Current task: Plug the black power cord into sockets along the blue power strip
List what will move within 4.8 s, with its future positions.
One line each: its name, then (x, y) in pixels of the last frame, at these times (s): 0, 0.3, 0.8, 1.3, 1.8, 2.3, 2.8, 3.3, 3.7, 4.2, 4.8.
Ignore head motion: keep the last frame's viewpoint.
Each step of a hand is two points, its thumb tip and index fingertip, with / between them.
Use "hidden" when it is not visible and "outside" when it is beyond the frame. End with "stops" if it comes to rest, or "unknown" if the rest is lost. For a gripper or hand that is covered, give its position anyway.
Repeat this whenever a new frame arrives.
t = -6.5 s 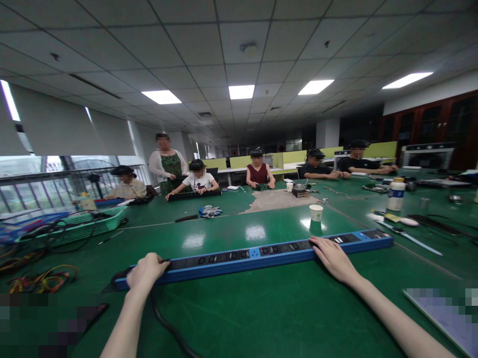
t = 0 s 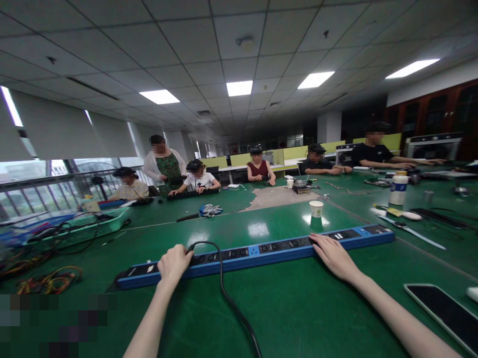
black power cord: (222, 283) (222, 280) (252, 281) (252, 282) (253, 281) (249, 281) (259, 289) (253, 303) (252, 304) (257, 306) (257, 301)
left hand: (193, 251)/(186, 255) (192, 244)/(187, 247) (222, 243)/(217, 246) (223, 244)/(218, 247) (213, 244)/(215, 239) (207, 239)/(207, 245) (215, 251)/(219, 245) (217, 253)/(222, 248) (218, 253)/(221, 250) (225, 252)/(224, 255) (228, 244)/(228, 243)

